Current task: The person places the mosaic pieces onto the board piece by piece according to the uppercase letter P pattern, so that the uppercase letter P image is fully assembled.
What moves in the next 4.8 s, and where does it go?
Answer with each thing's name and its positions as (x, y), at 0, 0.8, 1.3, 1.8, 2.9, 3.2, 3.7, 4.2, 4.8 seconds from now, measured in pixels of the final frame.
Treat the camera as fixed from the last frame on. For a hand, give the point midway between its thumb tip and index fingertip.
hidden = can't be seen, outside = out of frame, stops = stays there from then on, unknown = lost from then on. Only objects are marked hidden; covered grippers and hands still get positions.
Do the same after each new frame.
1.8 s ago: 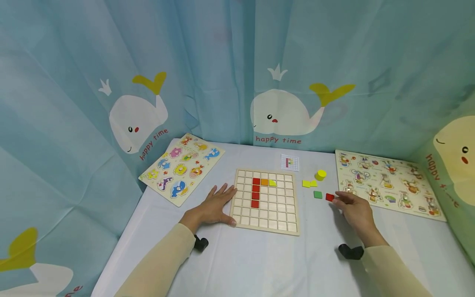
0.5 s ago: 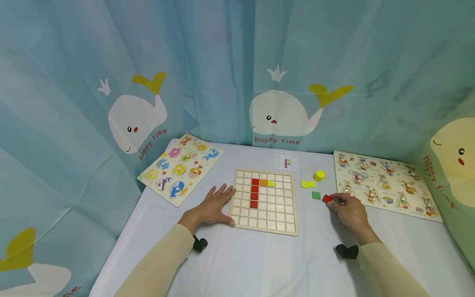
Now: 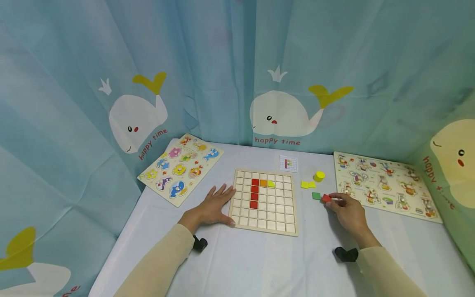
red square tile: (326, 198) (313, 190) (298, 189) (283, 192) (258, 206) (255, 210) stops
right hand: (339, 201) (325, 190) (310, 189) (295, 193) (269, 208) (265, 212) stops

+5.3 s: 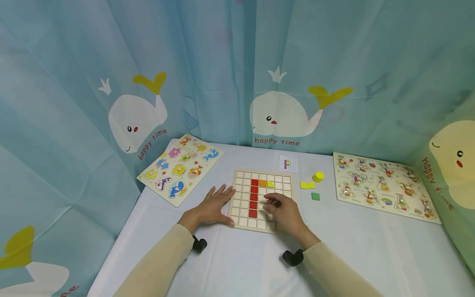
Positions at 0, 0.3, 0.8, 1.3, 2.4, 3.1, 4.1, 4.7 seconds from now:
green square tile: (315, 196) (315, 196) (315, 196) (315, 197) (315, 195) (293, 189) (266, 194) (263, 197)
right hand: (274, 202) (297, 193) (326, 195) (326, 197) (325, 197) (304, 190) (277, 195) (273, 199)

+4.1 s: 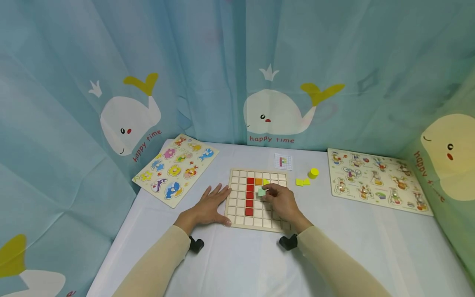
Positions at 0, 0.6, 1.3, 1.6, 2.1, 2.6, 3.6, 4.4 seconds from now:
right hand: (273, 193) (269, 197) (269, 197) (269, 197) (269, 197) (269, 197) (272, 192) (313, 180)

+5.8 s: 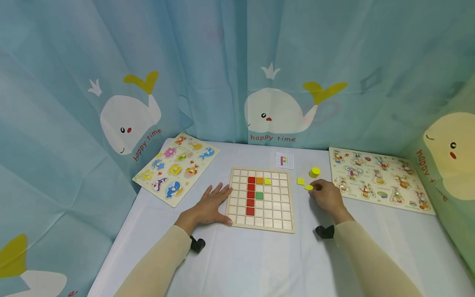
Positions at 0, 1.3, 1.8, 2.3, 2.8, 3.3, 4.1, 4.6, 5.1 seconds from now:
yellow quarter-circle tile: (309, 187) (299, 193) (299, 194) (298, 195) (300, 193) (299, 193) (278, 190) (269, 194) (268, 196)
right hand: (321, 190) (309, 195) (308, 195) (306, 195) (307, 194) (307, 193) (289, 188) (280, 192) (278, 195)

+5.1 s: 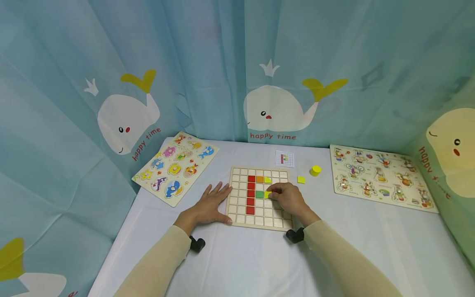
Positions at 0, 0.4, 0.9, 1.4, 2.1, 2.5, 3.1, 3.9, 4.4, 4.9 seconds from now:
right hand: (278, 194) (278, 194) (278, 195) (277, 193) (293, 181) (310, 177) (311, 180) stops

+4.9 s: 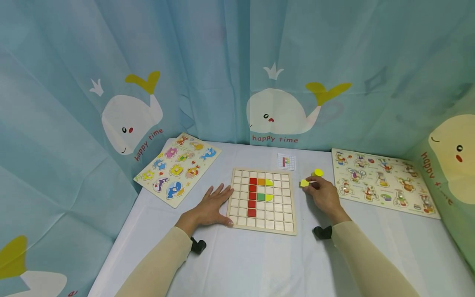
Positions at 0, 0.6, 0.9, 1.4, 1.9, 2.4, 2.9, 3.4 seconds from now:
yellow square tile: (304, 183) (295, 180) (284, 181) (273, 185) (270, 188) stops
right hand: (316, 184) (307, 181) (295, 181) (285, 185) (282, 188) stops

